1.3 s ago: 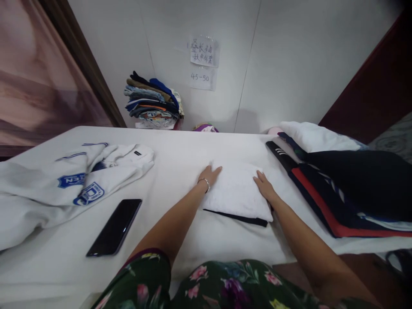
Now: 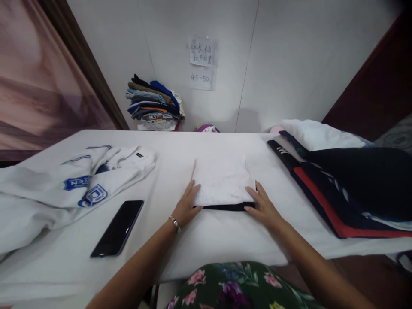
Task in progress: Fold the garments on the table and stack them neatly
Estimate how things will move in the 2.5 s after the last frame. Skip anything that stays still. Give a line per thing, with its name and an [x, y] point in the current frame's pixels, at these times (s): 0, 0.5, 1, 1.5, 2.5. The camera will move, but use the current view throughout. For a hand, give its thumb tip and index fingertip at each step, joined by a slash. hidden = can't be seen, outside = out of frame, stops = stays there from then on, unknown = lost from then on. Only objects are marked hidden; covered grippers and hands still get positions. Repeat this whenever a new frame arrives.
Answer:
left hand: [200, 205]/[199, 186] [188, 201]/[198, 183] [199, 193]/[202, 179] [220, 182]/[217, 171] [209, 181]/[209, 182]
right hand: [247, 206]/[248, 187] [251, 203]/[241, 189] [243, 190]/[234, 183] [226, 171]/[227, 168] [248, 174]/[247, 163]

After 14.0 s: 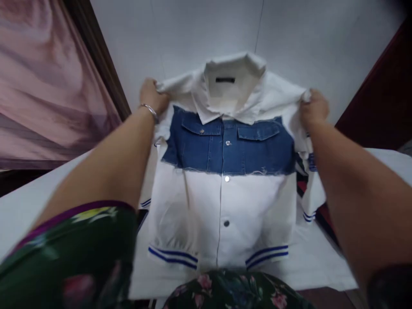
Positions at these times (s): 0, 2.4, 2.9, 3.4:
white jacket with blue denim panel: [227, 172] [224, 199] [226, 202] [215, 202]
left hand: [169, 95]/[156, 89] [176, 164]/[176, 165] [166, 162]/[167, 167] [179, 176]/[174, 178]
right hand: [309, 97]/[310, 103] [212, 222]/[207, 209] [211, 223]/[205, 209] [219, 226]/[213, 211]

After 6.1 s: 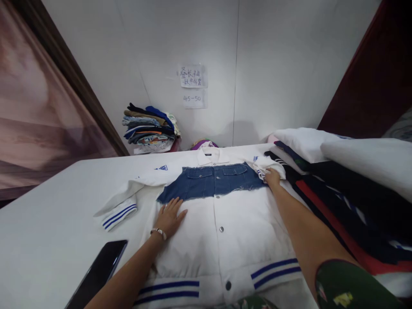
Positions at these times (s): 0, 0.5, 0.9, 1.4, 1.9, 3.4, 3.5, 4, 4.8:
left hand: [184, 211]/[182, 201] [183, 214]/[181, 204] [176, 218]/[174, 209] [151, 254]/[139, 244] [143, 265]/[139, 255] [171, 241]/[167, 227] [172, 241]/[168, 227] [188, 225]/[187, 214] [247, 172]/[245, 172]

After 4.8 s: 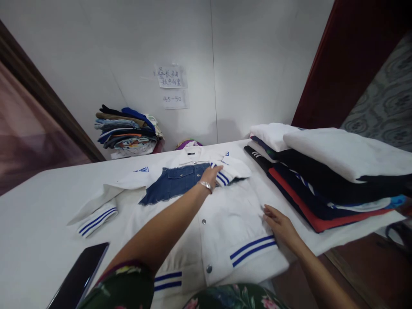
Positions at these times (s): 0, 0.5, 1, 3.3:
white jacket with blue denim panel: [201, 210] [200, 209] [181, 216] [189, 215]
right hand: [264, 214]/[262, 206] [251, 221]/[247, 206] [206, 244]/[198, 235] [223, 203]/[223, 202]

